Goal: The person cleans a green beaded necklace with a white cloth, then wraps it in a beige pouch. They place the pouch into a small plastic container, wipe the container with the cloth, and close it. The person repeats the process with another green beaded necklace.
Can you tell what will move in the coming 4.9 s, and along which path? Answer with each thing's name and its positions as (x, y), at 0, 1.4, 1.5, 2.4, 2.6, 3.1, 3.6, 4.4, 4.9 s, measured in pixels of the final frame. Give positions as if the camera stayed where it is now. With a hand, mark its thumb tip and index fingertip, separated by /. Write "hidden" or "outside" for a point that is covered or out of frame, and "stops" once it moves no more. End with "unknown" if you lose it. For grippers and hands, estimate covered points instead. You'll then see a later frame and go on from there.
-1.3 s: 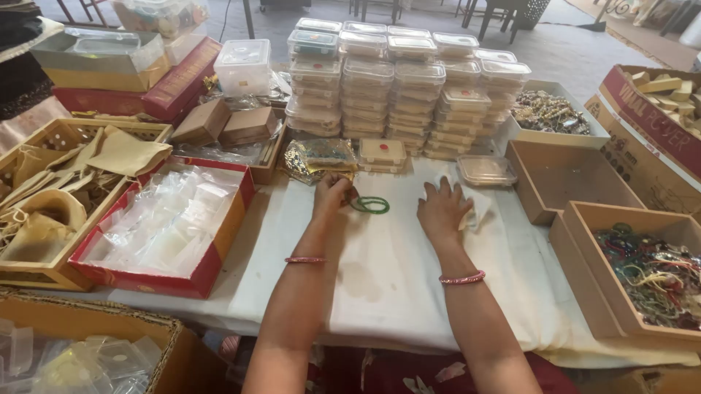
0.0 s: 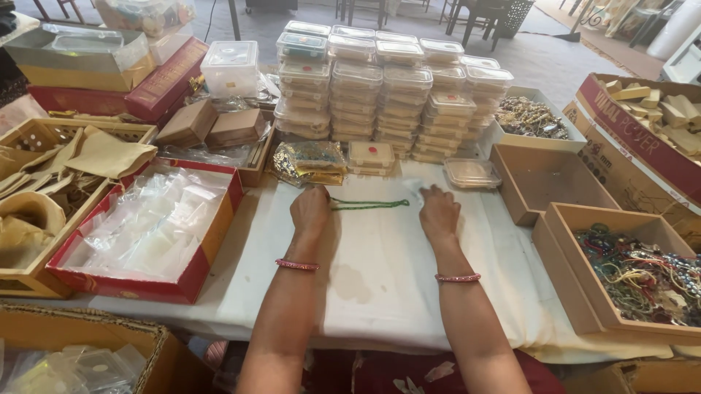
green beaded necklace: (369, 204) (376, 205) (371, 204) (392, 205) (357, 207) (408, 205) (366, 212) (371, 207) (357, 208)
white cloth: (416, 189) (428, 192) (406, 169) (346, 200) (377, 199) (355, 201) (380, 185) (399, 194) (460, 208)
left hand: (326, 199)/(326, 197) (337, 205)/(336, 204) (334, 201)/(331, 194) (333, 204)/(326, 203) (330, 204)/(323, 203) (344, 205)/(340, 203) (344, 204)/(338, 196) (342, 207)/(334, 203) (365, 193)/(361, 193)
right hand: (430, 205)/(421, 190) (423, 199)/(419, 196) (412, 187)/(409, 179) (356, 224)/(342, 206) (390, 217)/(379, 205) (374, 218)/(356, 205) (400, 205)/(384, 192) (410, 211)/(400, 198) (374, 210)/(370, 191)

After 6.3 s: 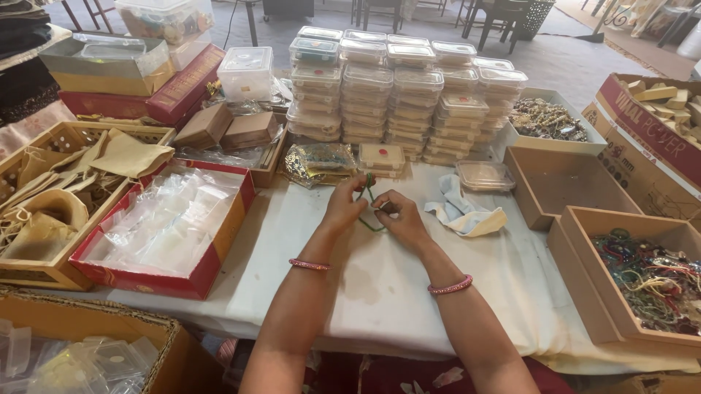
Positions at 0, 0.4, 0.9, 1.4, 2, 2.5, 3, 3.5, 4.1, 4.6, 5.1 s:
green beaded necklace: (369, 205) (380, 212) (375, 201) (378, 191) (375, 197) (375, 206) (384, 204) (382, 210) (386, 200) (395, 208) (390, 205)
left hand: (366, 199)/(374, 179) (377, 196)/(382, 197) (373, 206)/(372, 192) (379, 196)/(383, 189) (379, 191)/(378, 192) (376, 189)/(378, 203) (381, 210)/(379, 203) (386, 216)/(381, 211) (391, 208)/(386, 199) (237, 122)/(229, 120) (203, 180)/(209, 172)
right hand: (376, 214)/(378, 207) (386, 203)/(394, 202) (386, 212)/(389, 207) (383, 202)/(390, 196) (380, 209)/(377, 201) (384, 204)/(383, 198) (392, 198)/(386, 198) (389, 201)/(385, 203) (396, 196)/(393, 191) (400, 204)/(400, 198) (396, 202)/(395, 197)

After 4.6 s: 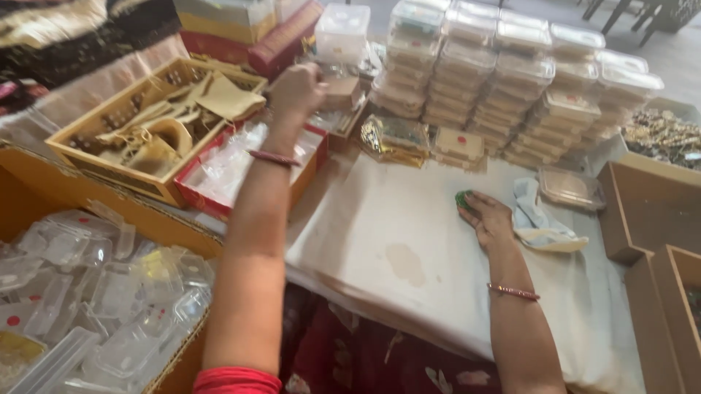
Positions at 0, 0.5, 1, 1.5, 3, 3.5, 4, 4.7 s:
green beaded necklace: (462, 200) (458, 197) (457, 197) (457, 198) (457, 188) (454, 199) (458, 192) (454, 188)
small clear plastic bag: hidden hidden (269, 127) (324, 85) (452, 181) (452, 195) stops
left hand: (327, 82)/(320, 78) (284, 133)/(290, 126) (270, 139)/(267, 129) (314, 63)/(314, 64) (450, 184)/(448, 183) (449, 191)/(445, 189) (450, 191)/(445, 188) (448, 180)/(443, 180)
right hand: (470, 198)/(470, 192) (465, 195)/(465, 189) (464, 194)/(462, 189) (463, 195)/(462, 189) (464, 190)/(463, 178) (458, 199)/(457, 191) (465, 188)/(466, 183) (453, 194)/(457, 179)

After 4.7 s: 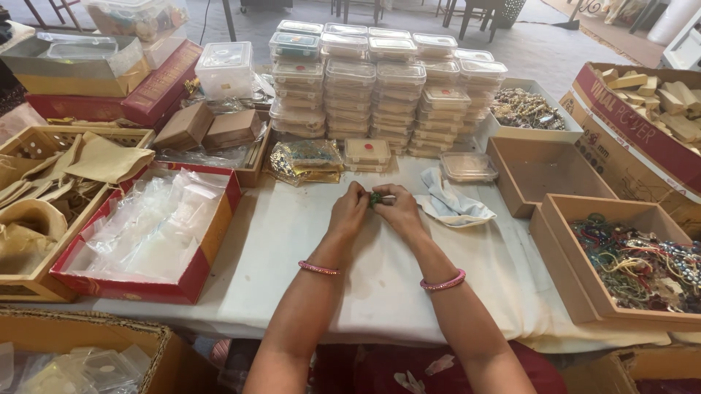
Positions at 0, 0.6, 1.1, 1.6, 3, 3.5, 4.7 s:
green beaded necklace: (375, 198) (367, 200) (361, 201) (373, 207) (376, 214) (375, 208) (393, 184)
small clear plastic bag: (372, 201) (367, 197) (367, 196) (380, 189) (375, 216) (374, 210) (395, 193)
beige drawstring pouch: (33, 217) (33, 217) (33, 217) (33, 217) (33, 217) (55, 206) (373, 205)
left hand: (367, 192)/(363, 193) (362, 187)/(360, 191) (357, 183)/(354, 185) (366, 187)/(367, 184) (194, 135)/(190, 126) (39, 207)/(47, 204) (375, 236)/(371, 219)
right hand: (375, 205)/(374, 190) (371, 212)/(367, 204) (380, 204)/(374, 184) (389, 187)/(389, 180) (377, 221)/(372, 202) (377, 214)/(372, 201) (399, 182)/(399, 178)

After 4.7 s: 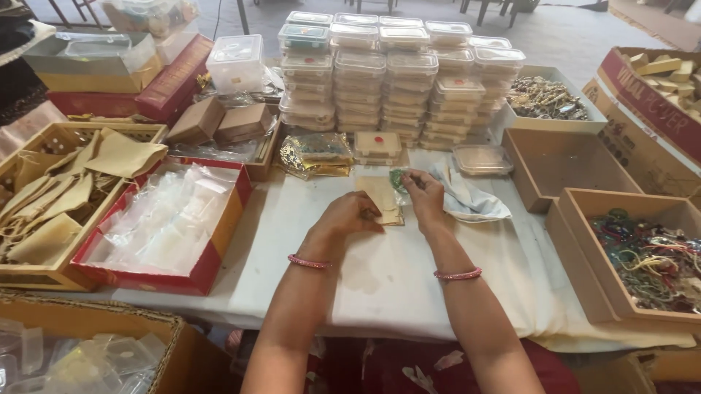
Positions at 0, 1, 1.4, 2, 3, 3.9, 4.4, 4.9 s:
white cloth: (469, 197) (469, 197) (469, 197) (469, 197) (469, 197) (446, 192) (385, 221) (381, 214)
beige drawstring pouch: (378, 199) (358, 191) (341, 193) (344, 195) (370, 196) (389, 212) (371, 202) (365, 203)
left hand: (379, 229)/(376, 213) (362, 189)/(358, 194) (362, 193)/(359, 196) (362, 189)/(359, 193) (374, 194)/(369, 185) (367, 197)/(360, 193) (353, 193)/(350, 193) (360, 205)/(360, 192)
right hand: (404, 176)/(404, 172) (365, 221)/(365, 217) (369, 212)/(366, 201) (366, 225)/(357, 213) (376, 205)/(372, 197) (439, 193)/(432, 185) (407, 214)/(399, 218) (376, 230)/(381, 210)

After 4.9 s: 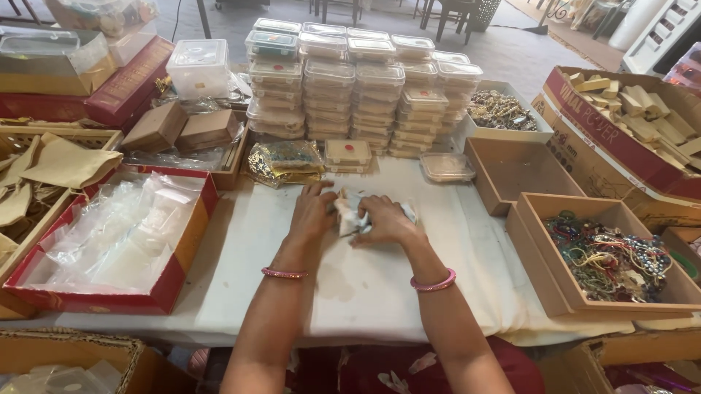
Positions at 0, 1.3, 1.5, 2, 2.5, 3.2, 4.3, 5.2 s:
white cloth: (361, 218) (363, 210) (415, 205) (358, 181) (423, 203) stops
beige drawstring pouch: (343, 208) (340, 203) (356, 208) (349, 208) (335, 214) (352, 181) (340, 210) (353, 219)
left hand: (338, 210)/(338, 197) (335, 206)/(328, 185) (336, 204)/(330, 196) (336, 209)/(330, 206) (325, 197)/(321, 190) (340, 187)/(333, 182) (331, 224)/(329, 209) (344, 217)/(348, 195)
right hand: (355, 234)/(360, 214) (377, 213)/(373, 214) (399, 197)/(394, 194) (370, 199)/(365, 191) (336, 234)/(337, 207) (376, 183)/(375, 177) (350, 225)/(344, 220) (356, 206)/(357, 191)

